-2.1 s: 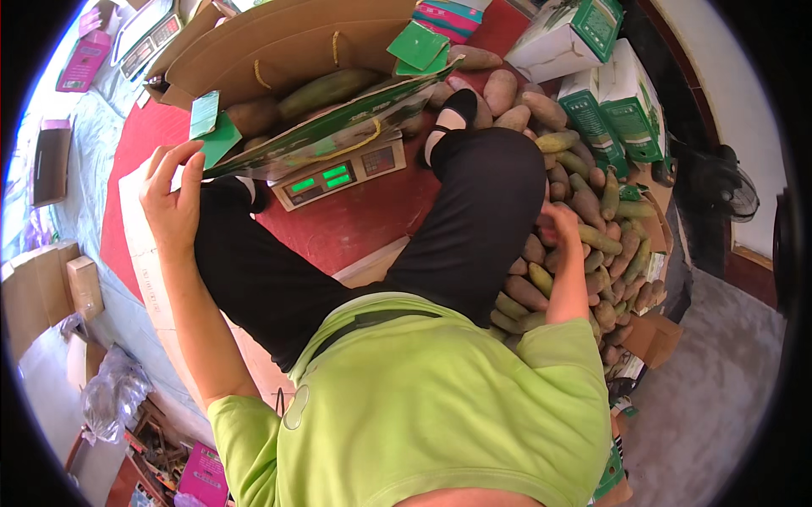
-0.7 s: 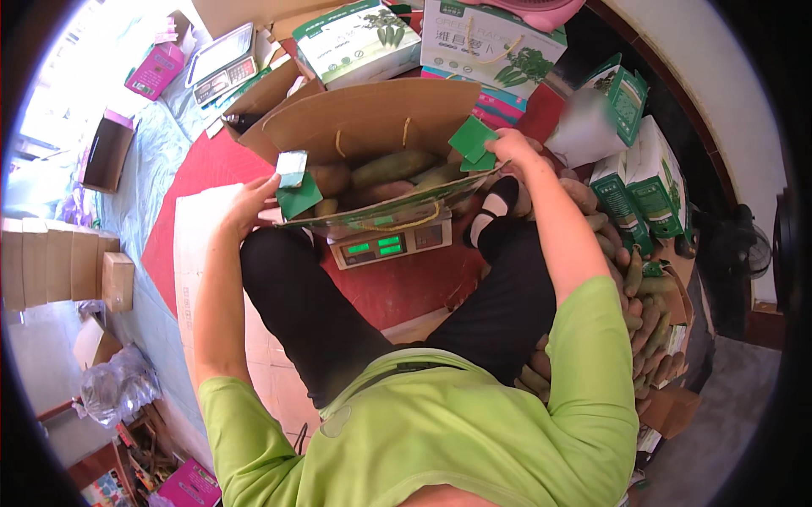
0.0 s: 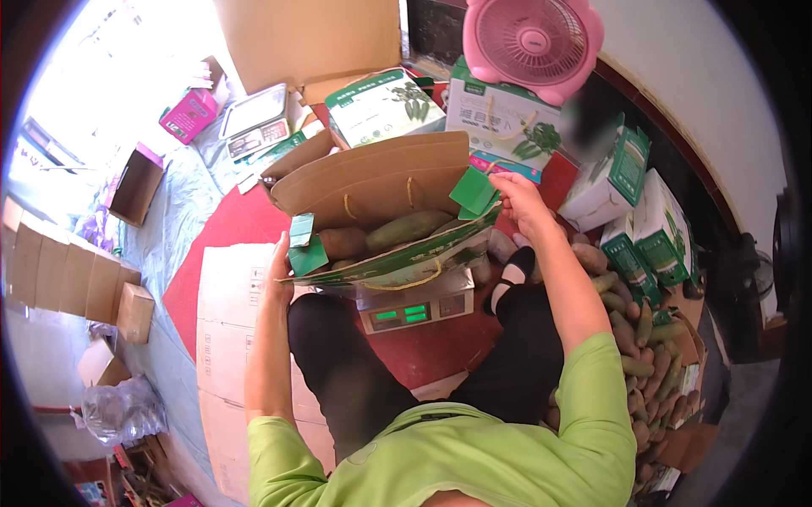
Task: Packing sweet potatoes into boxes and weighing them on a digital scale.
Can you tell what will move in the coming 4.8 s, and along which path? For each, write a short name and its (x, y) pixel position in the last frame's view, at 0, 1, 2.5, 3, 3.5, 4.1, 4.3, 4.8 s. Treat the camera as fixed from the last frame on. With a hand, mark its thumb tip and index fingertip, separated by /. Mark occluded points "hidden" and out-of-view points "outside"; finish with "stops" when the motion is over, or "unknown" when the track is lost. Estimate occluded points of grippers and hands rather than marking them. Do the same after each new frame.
green and white gift carton with yellow handles: (378, 218) (239, 412) (274, 450) (267, 468) stops
green and white gift carton with yellow handles: hidden hidden (587, 394) (587, 394) (587, 394) (588, 397) (593, 399) (602, 385)
left hand: (282, 235)/(299, 235) (198, 462)/(206, 453) (355, 376)/(352, 368) (363, 369)/(366, 360) (317, 352)/(315, 346) (410, 243)/(412, 230) (413, 258)/(413, 246) (398, 273)/(397, 264)
right hand: (489, 176)/(491, 180) (260, 366)/(270, 340) (566, 267)/(564, 258) (575, 270)/(575, 264) (655, 302)/(657, 297) (641, 376)/(642, 377) (617, 357)/(620, 356) (642, 352)/(644, 339)

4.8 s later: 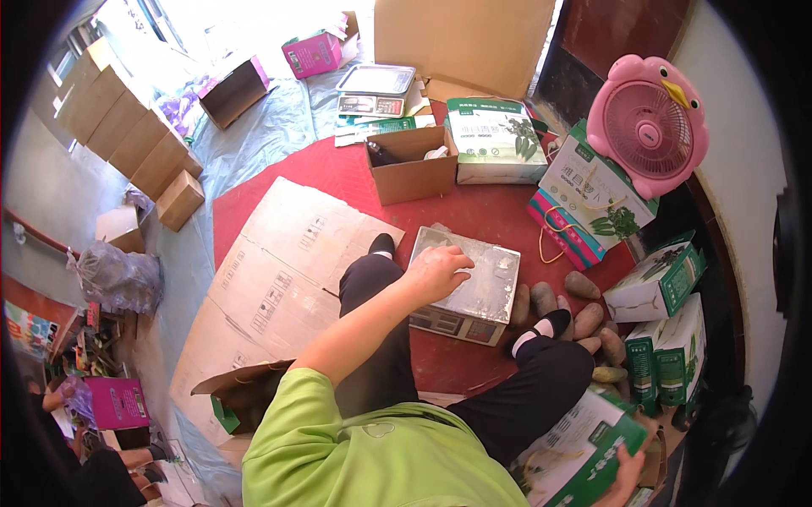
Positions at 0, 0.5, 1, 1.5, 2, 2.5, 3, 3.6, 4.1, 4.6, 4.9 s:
green and white gift carton with yellow handles: (586, 450) (592, 280) (498, 239) (493, 238) (493, 249) (463, 242) (462, 239) (488, 247) stops
reddish sweet potato: hidden hidden hidden hidden hidden (529, 393) (543, 384) (617, 312) (515, 236) (501, 278) (501, 278)
left hand: (468, 276)/(470, 268) (462, 272)/(468, 247) (454, 259)/(438, 203) (464, 271)/(484, 240) (466, 278)/(486, 249) (456, 263)/(475, 241) (453, 270)/(456, 262) (457, 275)/(466, 270) stops
right hand: (622, 447)/(628, 437) (642, 299)/(640, 290) (510, 267)/(514, 258) (605, 343)/(608, 336) (499, 416)/(505, 410) (529, 392)/(528, 405) (521, 382)/(534, 391) (615, 318)/(642, 307) (520, 255)/(518, 212) (545, 253)/(544, 233) (607, 312)/(612, 305)

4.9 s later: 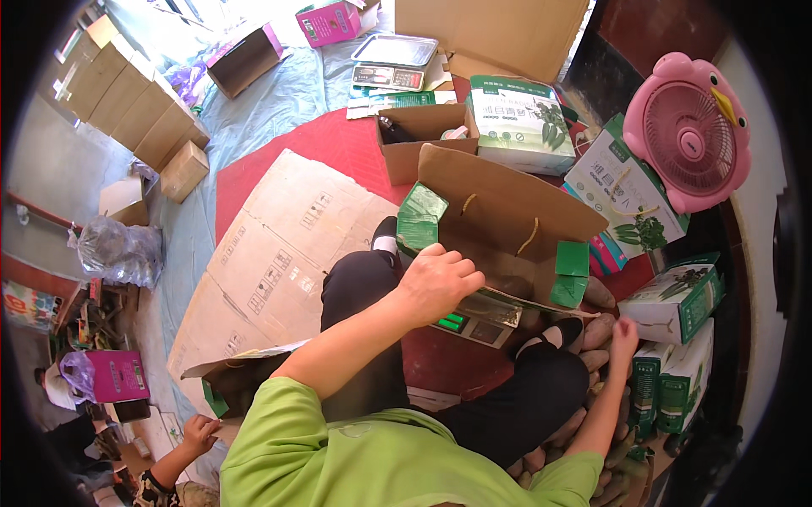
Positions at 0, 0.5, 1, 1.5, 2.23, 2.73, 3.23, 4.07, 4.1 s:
thick brown sweet potato: hidden hidden hidden hidden (649, 281) (522, 243) (458, 247) stops
right hand: (616, 323)/(621, 317) (568, 370)/(581, 362) (559, 365)/(575, 357) (570, 360)/(590, 354) (655, 302)/(691, 278) (528, 270)/(532, 221) (568, 258)/(569, 231) (560, 357)/(564, 352) (560, 357)/(564, 352)

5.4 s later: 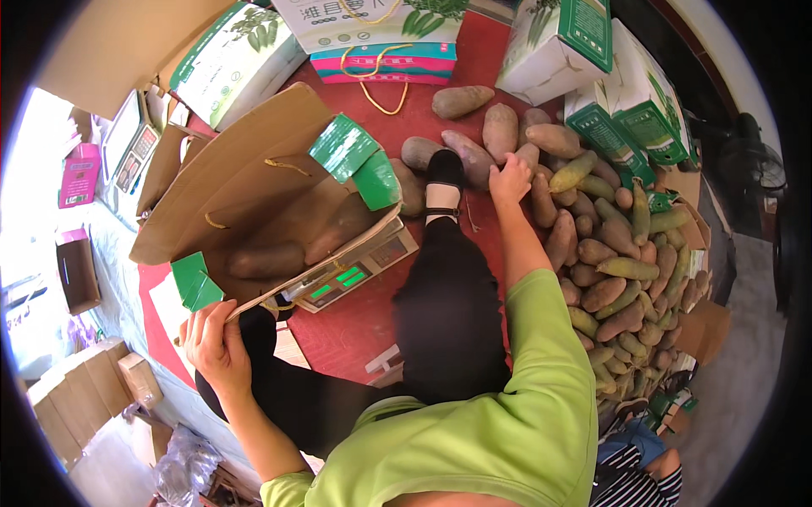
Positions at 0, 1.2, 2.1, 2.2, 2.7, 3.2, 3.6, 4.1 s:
green and white gift carton with yellow handles: (282, 209) (243, 249) (227, 262) (229, 261) (252, 227) (295, 222) (294, 223) (252, 234)
brown sweet potato: (524, 160) (510, 185) (289, 194) (308, 191) (322, 193) stops
long reddish sweet potato: hidden hidden hidden hidden (530, 330) (548, 294) (540, 284) (543, 277)
left hand: (232, 313)/(230, 304) (245, 319)/(242, 312) (256, 317)/(255, 312) (258, 317)/(257, 312) (237, 315)/(236, 307) (235, 306)/(234, 298) (231, 303)/(230, 296) (246, 309)/(245, 303)
right hand: (493, 170)/(508, 155) (505, 190)/(533, 170) (305, 226)/(251, 189) (325, 215)/(275, 184) (475, 119)/(474, 108) (538, 284)/(546, 271) (553, 288)/(571, 281) (542, 276)/(560, 264)

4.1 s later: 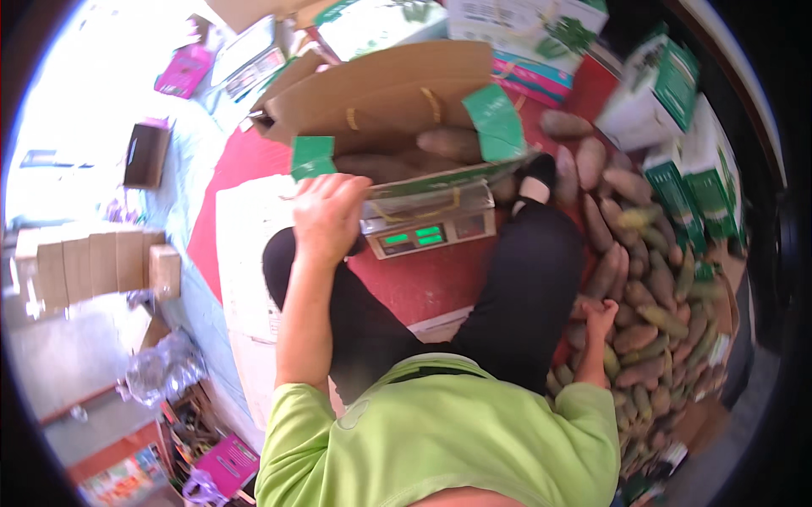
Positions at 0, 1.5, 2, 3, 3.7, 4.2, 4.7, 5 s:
green and white gift carton with yellow handles: (400, 133) (377, 142) (392, 132) (422, 143) (428, 150) (409, 156) (407, 153) (419, 148)
long reddish sweet potato: (587, 307) (444, 139) stops
plump brown sweet potato: hidden hidden hidden (571, 333) (580, 306) (625, 163) (458, 85) (427, 106)
left hand: (362, 192)/(365, 186) (370, 193)/(368, 189) (366, 192)/(370, 183) (338, 177)/(337, 170) (354, 184)/(358, 178) (360, 189)/(361, 180) (367, 188)/(363, 172) (361, 185)/(361, 170)
right hand: (587, 303)/(606, 298) (474, 87)/(474, 60) (611, 253)/(617, 246) (573, 339)/(579, 318) (574, 311)/(596, 297) (634, 192)/(660, 167) (467, 111)/(482, 53) (437, 89)/(454, 54)

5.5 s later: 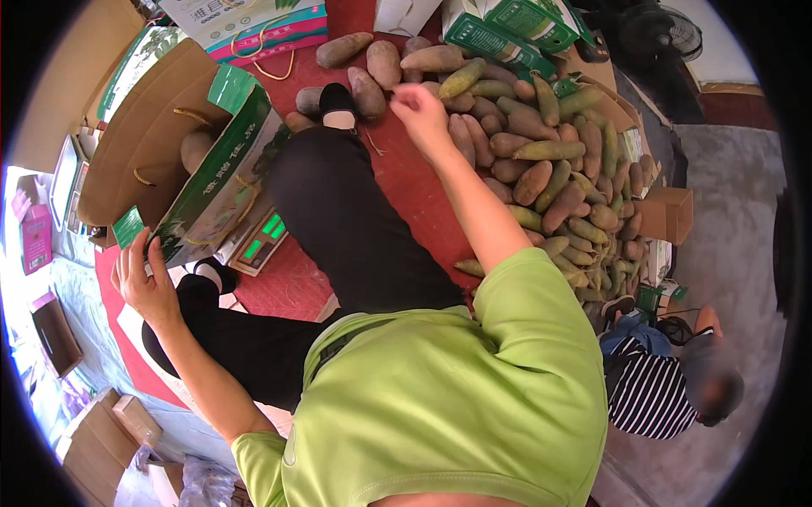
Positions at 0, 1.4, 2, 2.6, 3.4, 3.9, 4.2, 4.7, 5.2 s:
green and white gift carton with yellow handles: (188, 162) (196, 172) (187, 177) (166, 182) (154, 189) (173, 177) (172, 184) (187, 176) (192, 170)
long green sweet potato: (524, 218) (560, 152) (494, 164) (378, 84) (166, 201) hidden hidden hidden hidden
left hand: (154, 240)/(147, 231) (140, 243)/(134, 235) (143, 240)/(136, 233) (148, 239)/(146, 242) (149, 238)/(146, 240) (127, 256)/(126, 253) (106, 276)/(107, 265) (109, 257)/(120, 254) (122, 245)/(139, 243)
right hand: (392, 105)/(394, 92) (543, 141)/(533, 149) (485, 175)/(479, 179) (414, 132)/(408, 124) (173, 129)/(178, 116) (272, 60)/(268, 60) (266, 72)/(257, 76) (265, 75)/(254, 78) (264, 73)/(256, 70)

